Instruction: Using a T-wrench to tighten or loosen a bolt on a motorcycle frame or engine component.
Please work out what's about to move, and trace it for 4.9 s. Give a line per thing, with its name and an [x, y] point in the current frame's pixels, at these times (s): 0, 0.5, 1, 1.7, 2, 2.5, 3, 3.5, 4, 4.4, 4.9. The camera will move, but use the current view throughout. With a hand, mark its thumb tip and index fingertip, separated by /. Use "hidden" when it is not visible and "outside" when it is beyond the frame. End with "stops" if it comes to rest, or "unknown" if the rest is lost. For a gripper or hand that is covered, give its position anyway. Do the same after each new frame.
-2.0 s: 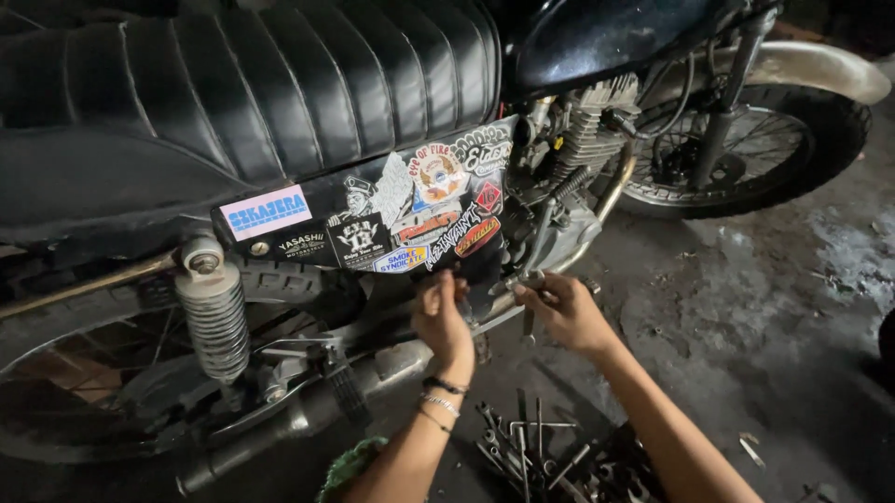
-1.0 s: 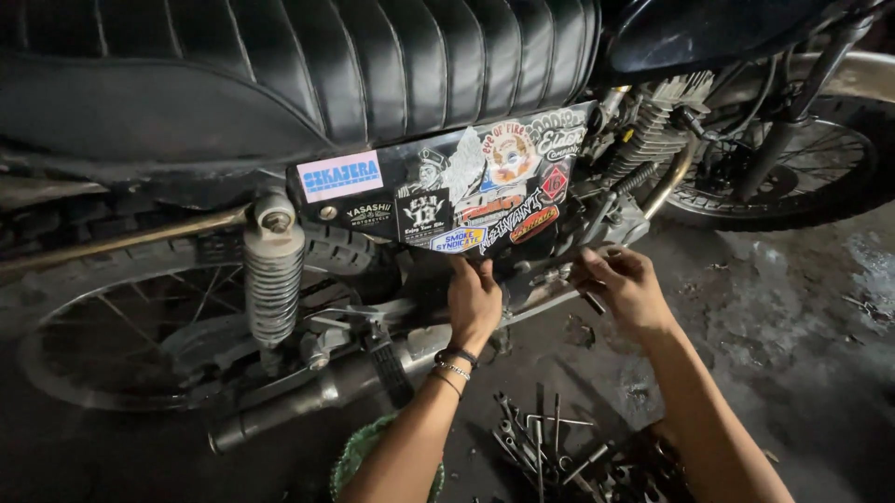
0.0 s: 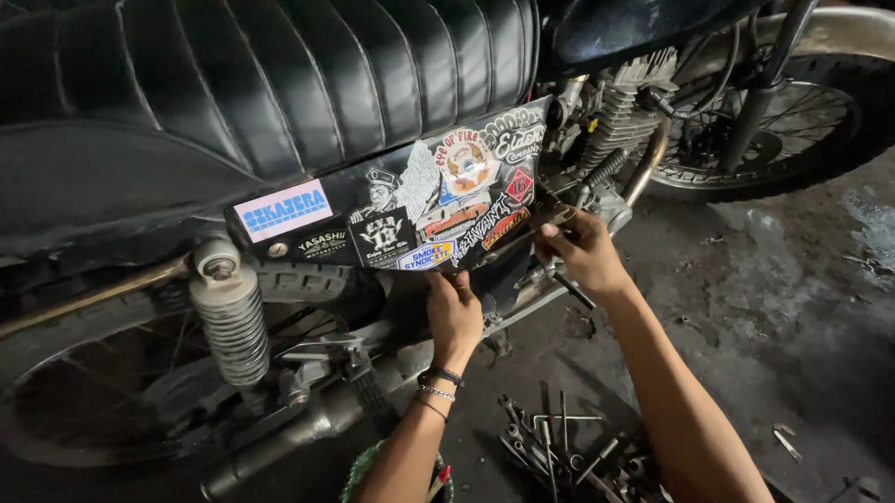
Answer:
small metal wrench: [538, 231] [533, 258] [531, 258] [441, 294] [538, 239] [531, 244] [512, 241] [532, 240] [524, 241] [526, 247] [521, 259]
left hand: [460, 271]/[442, 260] [460, 273]/[442, 263] [460, 273]/[442, 263] [459, 275]/[462, 269] [475, 280]/[456, 269] [472, 271]/[445, 265] [471, 277]/[453, 271] stops
right hand: [539, 226]/[541, 232] [547, 250]/[540, 263] [546, 252]/[545, 264] [433, 316]/[429, 302] [557, 202]/[547, 232] [546, 222]/[540, 244] [490, 253]/[508, 254] [545, 215]/[543, 246] [529, 213]/[529, 245] [539, 226]/[533, 248] [537, 247]/[524, 266]

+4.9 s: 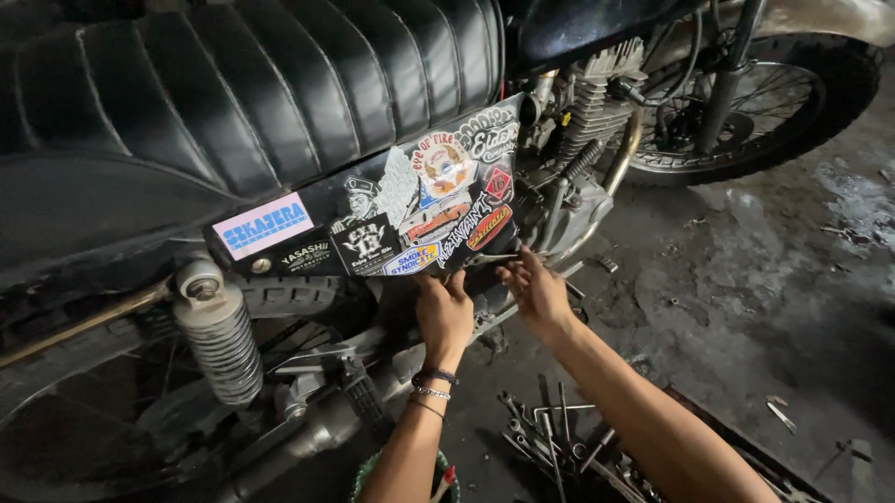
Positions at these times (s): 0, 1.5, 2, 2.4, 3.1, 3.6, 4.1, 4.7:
small metal wrench: [506, 257] [446, 289] [508, 254] [504, 252] [507, 251] [507, 243] [508, 258] [506, 261]
left hand: [459, 273]/[441, 271] [467, 291]/[451, 281] [460, 271]/[435, 266] stops
right hand: [521, 244]/[511, 263] [443, 298]/[446, 290] [531, 241]/[525, 255] [528, 232]/[516, 247] [534, 224]/[521, 255] [530, 214]/[520, 243] [527, 247]/[510, 260] [518, 251]/[502, 266]

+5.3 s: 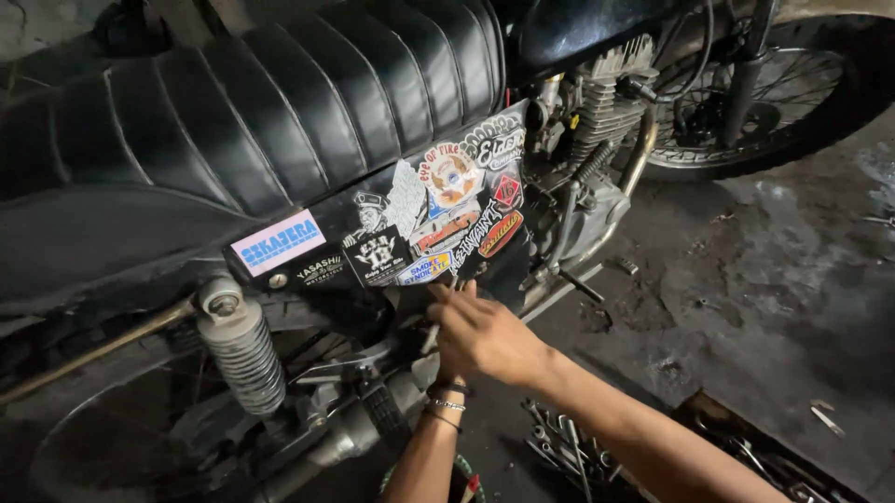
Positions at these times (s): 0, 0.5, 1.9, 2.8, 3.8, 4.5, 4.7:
small metal wrench: [442, 316] [521, 257] [457, 321] [521, 265] [533, 256] [522, 262] [521, 263]
left hand: [472, 295]/[446, 278] [474, 280]/[454, 275] [480, 282]/[463, 285] [474, 273]/[447, 270] [476, 283]/[457, 281] stops
right hand: [431, 333]/[435, 320] [551, 242]/[536, 258] [458, 320]/[459, 315] [541, 256]/[521, 267] [568, 223]/[556, 250] [547, 252]/[538, 267] [541, 254]/[528, 267]

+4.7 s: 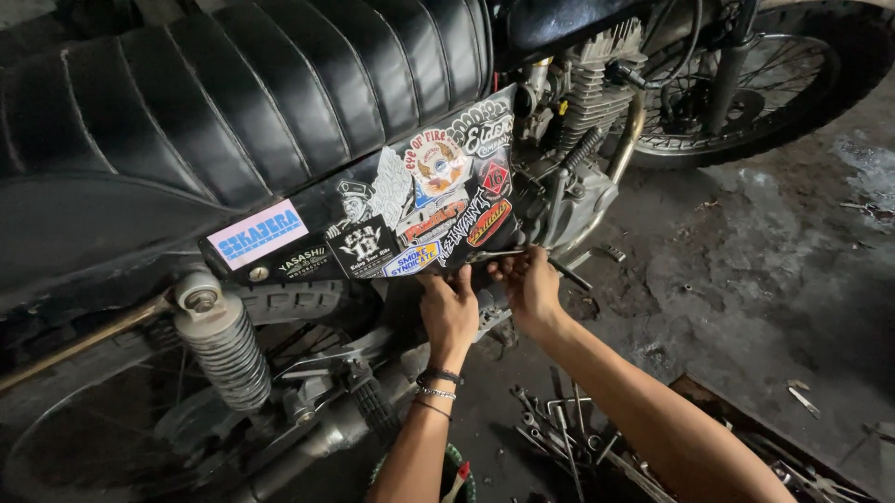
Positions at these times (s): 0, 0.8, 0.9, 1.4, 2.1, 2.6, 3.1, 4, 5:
small metal wrench: [506, 254] [435, 285] [402, 340] [528, 239] [505, 251] [485, 242] [490, 247] [496, 254] [509, 253]
left hand: [463, 269]/[439, 270] [469, 267]/[439, 270] [471, 268]/[439, 269] [468, 269]/[444, 270] [464, 268]/[440, 271] [471, 271]/[455, 280] [472, 272]/[446, 278] [461, 269]/[435, 271] [465, 268]/[426, 270]
right hand: [526, 245]/[514, 258] [439, 298]/[437, 298] [415, 334]/[410, 325] [550, 223]/[539, 237] [525, 232]/[516, 253] [473, 268]/[473, 259] [524, 224]/[509, 241] [516, 240]/[506, 260] [538, 235]/[525, 257]

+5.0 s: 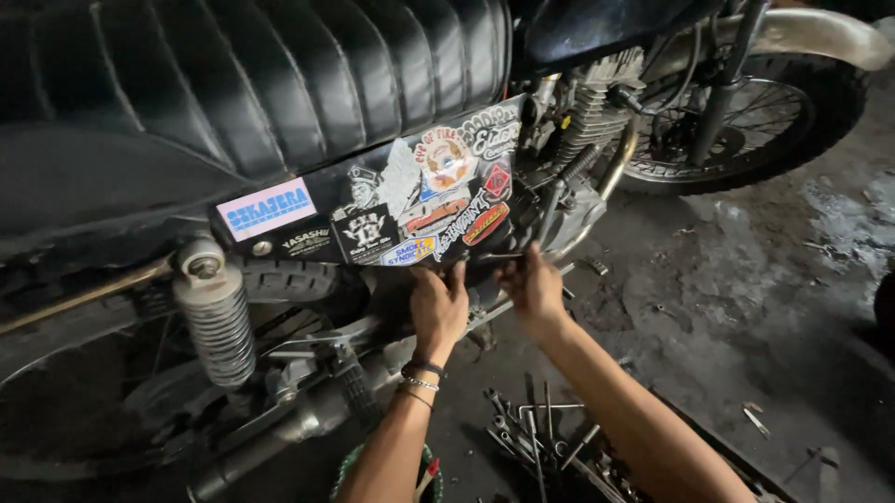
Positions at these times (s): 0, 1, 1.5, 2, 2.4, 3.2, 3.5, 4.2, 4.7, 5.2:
right hand: [533, 242]/[519, 261] [485, 250]/[484, 250] [547, 233]/[528, 248] [519, 250]/[501, 258] [516, 244]/[497, 256] [505, 251]/[505, 262] [519, 246]/[507, 258] [532, 250]/[514, 267] [520, 245]/[503, 260] [514, 241]/[496, 258]

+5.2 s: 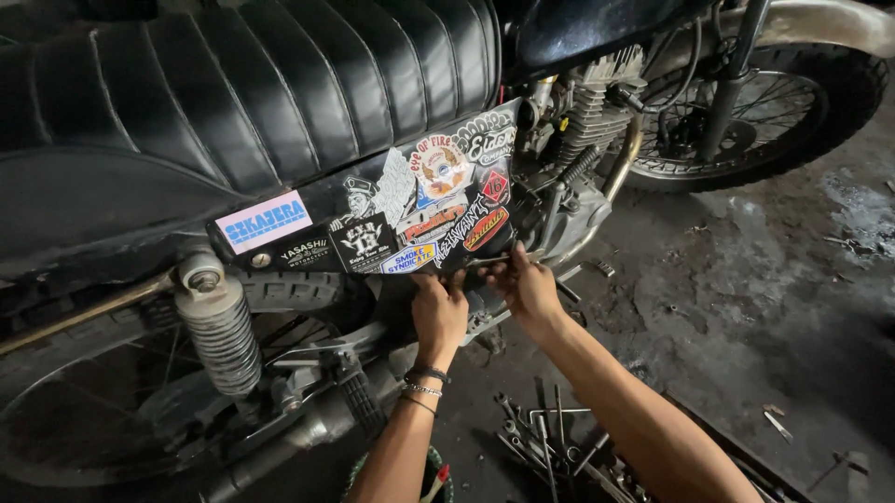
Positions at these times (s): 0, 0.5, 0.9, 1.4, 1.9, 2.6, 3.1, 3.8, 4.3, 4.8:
small metal wrench: [499, 260] [449, 308] [503, 258] [495, 260] [445, 298] [507, 253] [500, 262] [424, 317] [505, 258] [501, 260]
left hand: [460, 273]/[432, 269] [460, 279]/[437, 277] [462, 272]/[430, 273] [462, 272]/[431, 271] [446, 286]/[432, 280] [463, 272]/[434, 275] [463, 269]/[435, 269] [463, 278]/[436, 276] [464, 270]/[431, 267] [463, 268]/[436, 269]
right hand: [515, 242]/[498, 259] [456, 316]/[447, 304] [531, 240]/[514, 258] [518, 248]/[502, 261] [455, 300]/[453, 293] [535, 234]/[516, 251] [524, 254]/[506, 266] [444, 324]/[436, 316] [532, 240]/[517, 255] [521, 254]/[504, 267]

